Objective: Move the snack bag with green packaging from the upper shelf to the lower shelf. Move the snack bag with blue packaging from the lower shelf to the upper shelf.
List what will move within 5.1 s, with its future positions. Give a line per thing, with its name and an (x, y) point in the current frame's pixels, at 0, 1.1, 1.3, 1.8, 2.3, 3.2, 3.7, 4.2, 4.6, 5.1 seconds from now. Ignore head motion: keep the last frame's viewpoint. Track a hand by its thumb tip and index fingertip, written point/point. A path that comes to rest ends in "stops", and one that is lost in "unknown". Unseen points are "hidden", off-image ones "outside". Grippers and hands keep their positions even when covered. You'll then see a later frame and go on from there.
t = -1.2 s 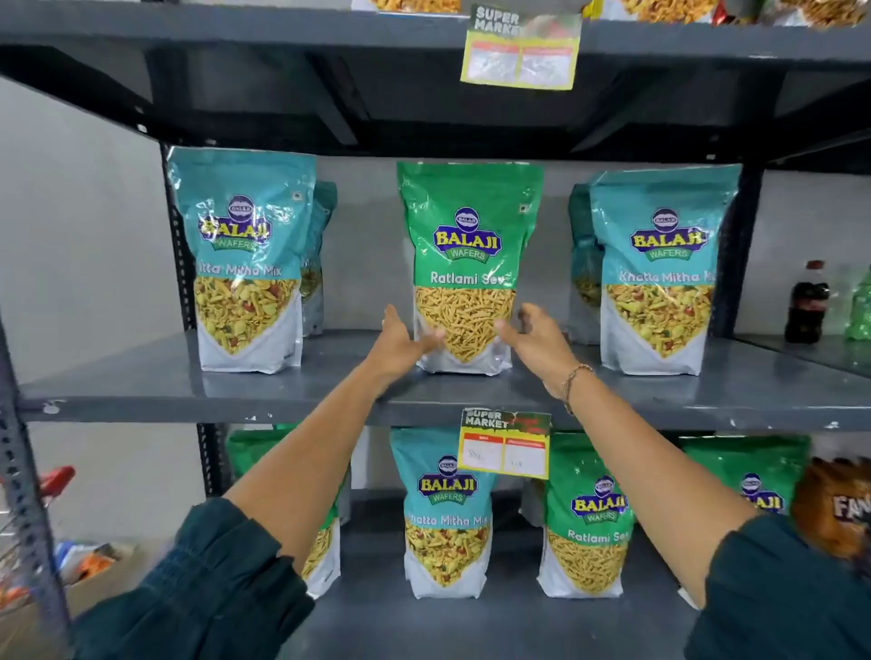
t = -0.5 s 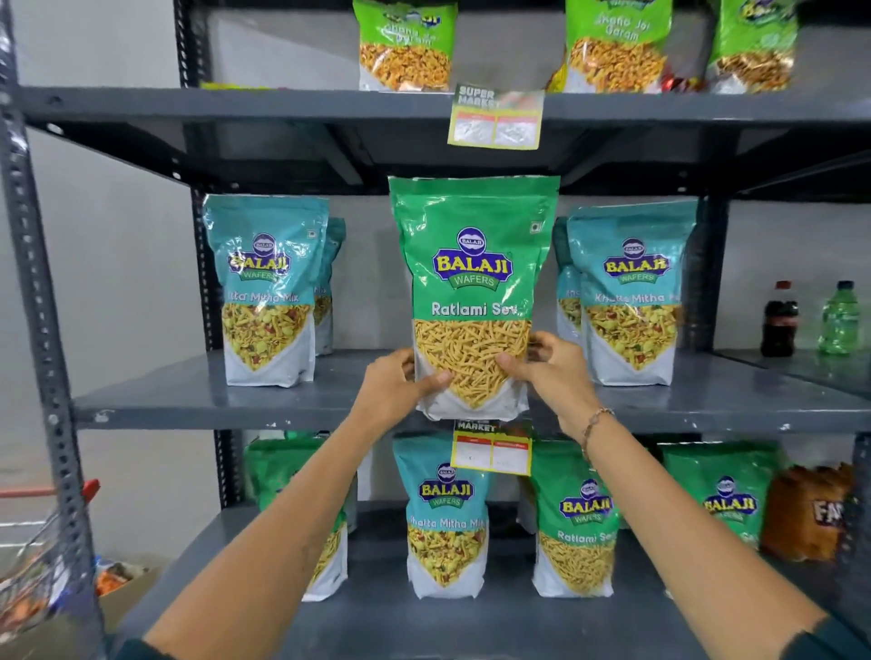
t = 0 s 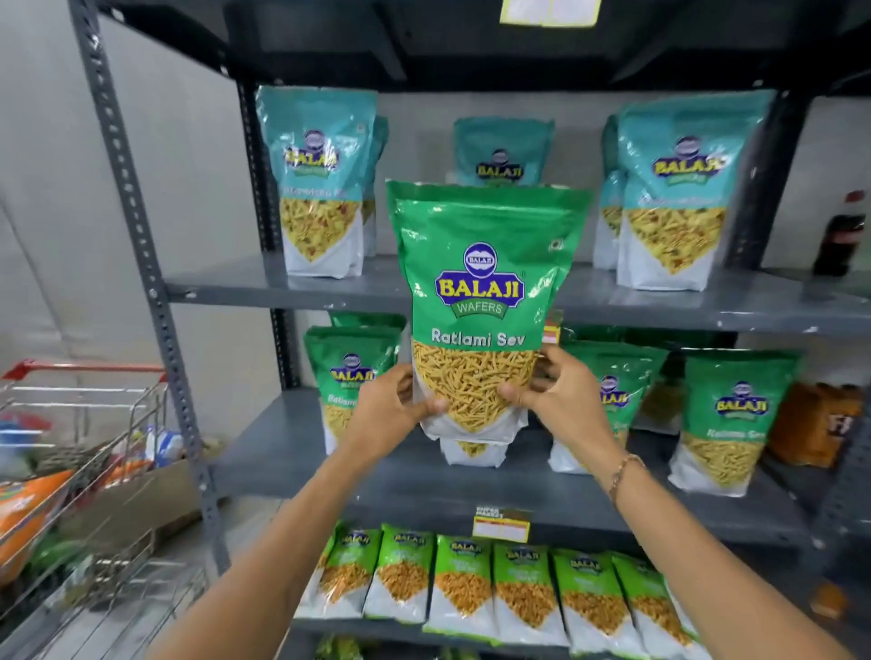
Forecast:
green Balaji Ratlami Sev snack bag: (479, 313) (395, 411) stops
blue Balaji Khatta Mitha Mix snack bag: (472, 449) (472, 449) (472, 449) (472, 449) (477, 370) (529, 411) (543, 426) (517, 271) (506, 155) (507, 176)
left hand: (452, 405)/(435, 377) (377, 466)/(364, 443) (377, 463)/(362, 440) (452, 462)/(455, 450) (450, 439)/(435, 421) (491, 482)/(489, 456) (497, 505)/(481, 477) (466, 372)/(455, 344) (464, 254)/(447, 239) (477, 247)/(473, 233)
right hand: (493, 389)/(513, 348) (405, 459)/(420, 433) (403, 454)/(419, 430) (487, 442)/(492, 443) (481, 442)/(503, 431) (529, 479)/(544, 458) (549, 503)/(563, 477) (537, 364)/(546, 340) (526, 242)/(533, 225) (522, 241)/(528, 226)

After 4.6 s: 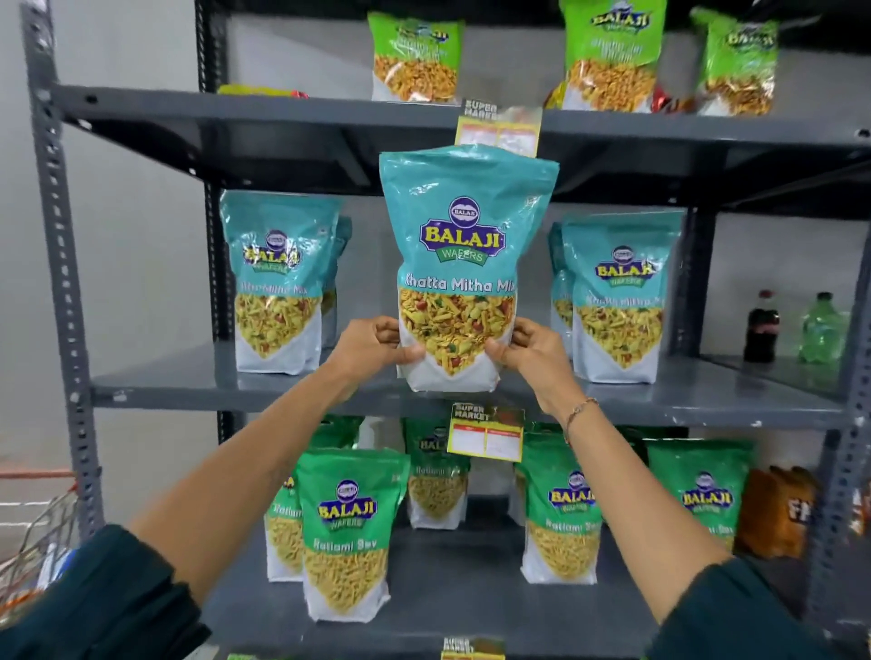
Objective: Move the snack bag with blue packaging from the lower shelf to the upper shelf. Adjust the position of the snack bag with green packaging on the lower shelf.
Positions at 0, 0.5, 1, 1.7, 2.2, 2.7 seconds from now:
blue Balaji Khatta Mitha Mix snack bag: (461, 269) (464, 279) (464, 293) (463, 309) (463, 309) hidden
left hand: (423, 356)/(406, 342) (438, 342)/(433, 328) (441, 351)/(439, 340) (409, 341)/(417, 350) (343, 541)/(351, 551) (330, 586)/(306, 560)
right hand: (484, 345)/(490, 329) (481, 337)/(486, 322) (480, 344)/(487, 331) (490, 337)/(487, 340) (406, 568)/(405, 575) (366, 587)/(387, 556)

